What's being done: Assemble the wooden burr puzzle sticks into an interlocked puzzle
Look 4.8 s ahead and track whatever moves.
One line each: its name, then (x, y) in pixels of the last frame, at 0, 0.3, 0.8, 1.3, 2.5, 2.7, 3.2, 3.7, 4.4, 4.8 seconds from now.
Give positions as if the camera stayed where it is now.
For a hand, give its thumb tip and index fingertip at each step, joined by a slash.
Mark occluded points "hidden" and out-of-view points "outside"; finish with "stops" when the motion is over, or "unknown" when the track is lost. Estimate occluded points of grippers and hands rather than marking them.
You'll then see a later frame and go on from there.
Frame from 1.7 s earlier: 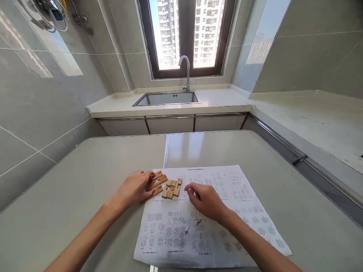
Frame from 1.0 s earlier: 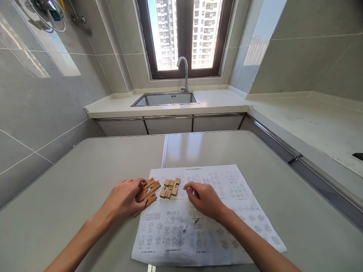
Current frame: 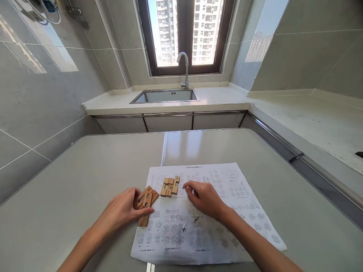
dark wooden burr puzzle pieces: (146, 203) (145, 202) (143, 206) (145, 203) (147, 200) (148, 200) (147, 202) (164, 197) (191, 176) (188, 178)
left hand: (152, 208)/(140, 204) (148, 211)/(134, 214) (148, 216)/(139, 217) (148, 214)/(139, 216) (148, 209)/(146, 202) (150, 207)/(145, 206) (150, 209)/(143, 212) (172, 203)/(165, 207) (197, 180)/(188, 186) (190, 183)/(186, 190)
right hand: (189, 189)/(183, 191) (189, 190)/(183, 192) (188, 190)/(183, 192) (188, 190)/(183, 192) (188, 190)/(183, 192) (188, 190)/(183, 192) (188, 190)/(183, 193) (183, 192)/(181, 194) (191, 174)/(192, 180) (191, 179)/(189, 182)

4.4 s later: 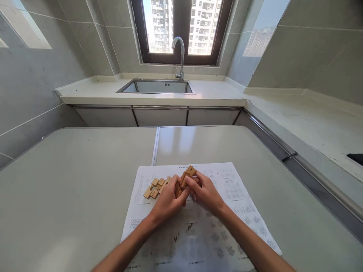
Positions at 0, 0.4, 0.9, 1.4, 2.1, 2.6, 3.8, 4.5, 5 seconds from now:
dark wooden burr puzzle pieces: (186, 180) (182, 182) (186, 188) (184, 198) (190, 176) (189, 179) stops
left hand: (192, 185)/(182, 191) (185, 189)/(180, 196) (180, 183)/(179, 196) (184, 187)/(182, 200) (181, 187)/(177, 174) (183, 189)/(181, 177) (186, 199)/(182, 172) (185, 196)/(183, 172) (189, 204)/(181, 174)
right hand: (186, 177)/(187, 184) (185, 183)/(183, 187) (192, 175)/(189, 171) (186, 185)/(186, 190) (204, 164)/(207, 171) (198, 171)/(202, 176) (200, 170)/(204, 176) (199, 169)/(201, 177) (199, 170)/(201, 178)

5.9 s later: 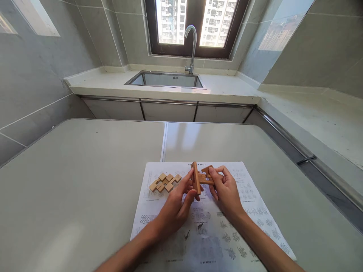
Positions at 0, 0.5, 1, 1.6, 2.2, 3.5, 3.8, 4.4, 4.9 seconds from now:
dark wooden burr puzzle pieces: (201, 178) (202, 179) (202, 180) (201, 181) (201, 183) (196, 189) (199, 184) (198, 186) (198, 187)
left hand: (194, 191)/(195, 169) (196, 191)/(193, 169) (197, 191)/(194, 169) (198, 193)/(193, 168) (202, 195)/(197, 167) (196, 183)/(203, 192) (199, 195)/(208, 188) (200, 196)/(208, 192) (184, 174)/(207, 184)
right hand: (211, 168)/(213, 177) (212, 168)/(214, 178) (213, 168)/(214, 179) (212, 170)/(214, 179) (209, 171)/(212, 181) (207, 176)/(210, 184) (209, 171)/(212, 182) (208, 173)/(209, 182) (208, 174)/(210, 182)

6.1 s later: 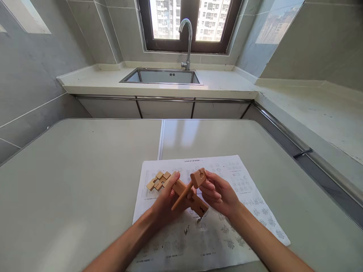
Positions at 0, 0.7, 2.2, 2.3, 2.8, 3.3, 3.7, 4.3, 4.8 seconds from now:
dark wooden burr puzzle pieces: (190, 193) (190, 198) (192, 189) (193, 187) (192, 185) (191, 187) (189, 187) stops
left hand: (180, 171)/(186, 199) (178, 177)/(190, 203) (183, 171)/(199, 197) (182, 171)/(202, 187) (212, 216)/(188, 168) (206, 205)/(188, 168) (207, 202)/(189, 168) (206, 204)/(194, 173) (204, 203)/(184, 168)
right hand: (205, 172)/(213, 189) (201, 176)/(214, 198) (197, 177)/(204, 194) (198, 175)/(207, 193) (198, 173)/(208, 188) (197, 174)/(205, 189) (196, 174)/(199, 188) (194, 176)/(197, 188) (194, 181)/(203, 194)

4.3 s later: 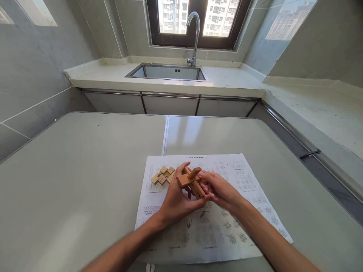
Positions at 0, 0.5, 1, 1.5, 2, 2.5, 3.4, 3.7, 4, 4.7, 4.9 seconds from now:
dark wooden burr puzzle pieces: (191, 181) (190, 181) (201, 167) (232, 156) (238, 157) stops
light notched wooden stick: (171, 178) (171, 178) (171, 178) (171, 178) (171, 178) (171, 178) (185, 175) (192, 172) (193, 168) (196, 166) (200, 168)
light notched wooden stick: (166, 176) (166, 176) (166, 176) (166, 176) (166, 176) (166, 176) (180, 183) (183, 182) (182, 182) (185, 178) (185, 175)
light notched wooden stick: (159, 175) (159, 175) (159, 175) (159, 175) hidden hidden (174, 180) (176, 180) (174, 178) (171, 182) (171, 182)
left hand: (209, 198)/(198, 168) (208, 197)/(188, 162) (196, 176)/(189, 162) (203, 185)/(197, 170) (178, 164)/(178, 167) (173, 159)/(182, 162) (178, 197)/(177, 174) (178, 195)/(179, 174) (177, 194)/(178, 171) (186, 190)/(188, 168) (187, 188)/(186, 165)
right hand: (198, 171)/(200, 183) (198, 176)/(206, 189) (207, 174)/(206, 184) (226, 154)/(227, 158) (231, 152)/(230, 158) (207, 165)/(209, 170) (190, 186)/(188, 177) (193, 180)/(192, 176) (193, 176)/(195, 173) (208, 166)/(201, 165) (211, 162)/(204, 166)

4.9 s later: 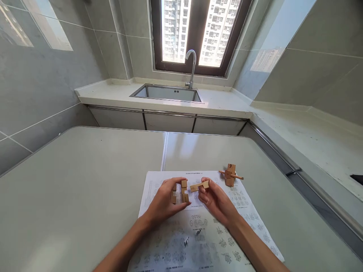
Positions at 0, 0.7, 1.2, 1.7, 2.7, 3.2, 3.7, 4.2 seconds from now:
light notched wooden stick: (200, 186) (191, 194) (187, 192) stops
left hand: (187, 204)/(186, 182) (191, 204)/(187, 184) (190, 206)/(187, 185) (192, 207)/(187, 183) (194, 209)/(188, 186) stops
right hand: (209, 180)/(203, 183) (197, 189)/(190, 191) (192, 194)/(190, 189) stops

